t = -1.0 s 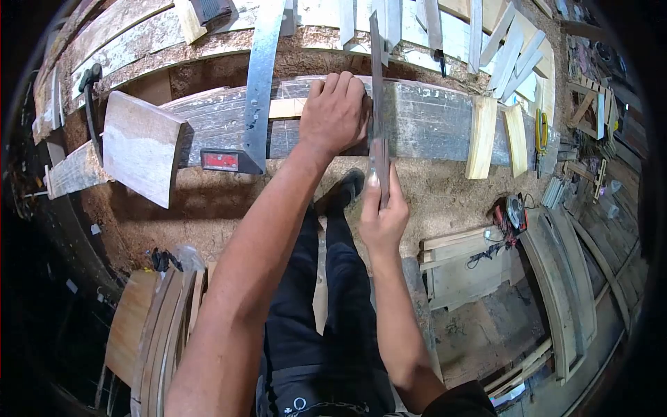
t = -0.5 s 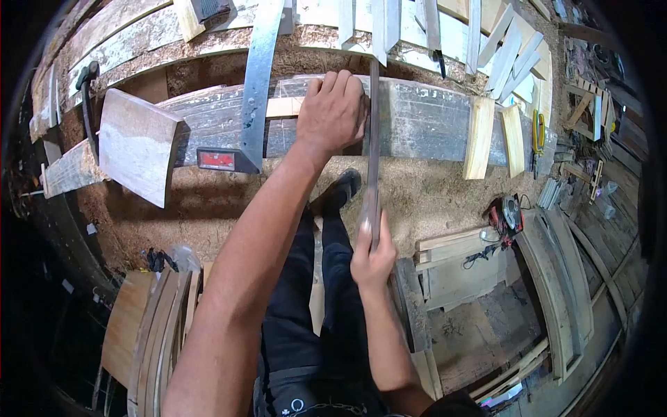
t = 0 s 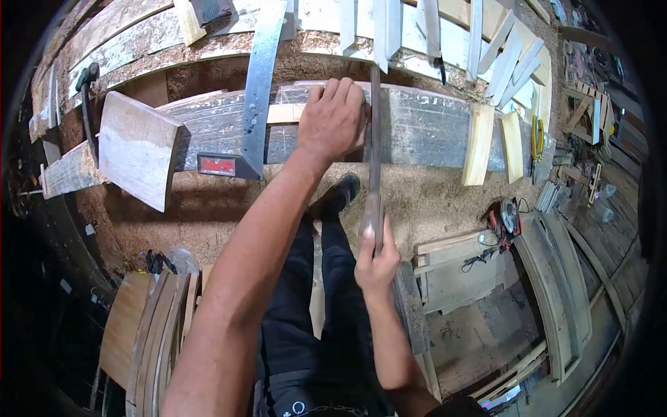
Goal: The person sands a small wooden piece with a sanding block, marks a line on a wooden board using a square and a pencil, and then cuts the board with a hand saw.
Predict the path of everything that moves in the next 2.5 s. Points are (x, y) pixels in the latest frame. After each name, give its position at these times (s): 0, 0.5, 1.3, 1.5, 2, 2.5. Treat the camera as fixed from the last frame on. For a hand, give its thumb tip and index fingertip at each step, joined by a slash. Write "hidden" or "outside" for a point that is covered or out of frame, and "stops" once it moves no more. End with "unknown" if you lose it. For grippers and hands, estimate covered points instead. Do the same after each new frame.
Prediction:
hand saw: (375, 161) (377, 117) (377, 126) (375, 150) (375, 177) (377, 136)
right hand: (367, 228)/(380, 205) (368, 191)/(379, 173) (368, 199)/(379, 181) (365, 223)/(377, 204) (368, 238)/(380, 215) (369, 207)/(381, 188)

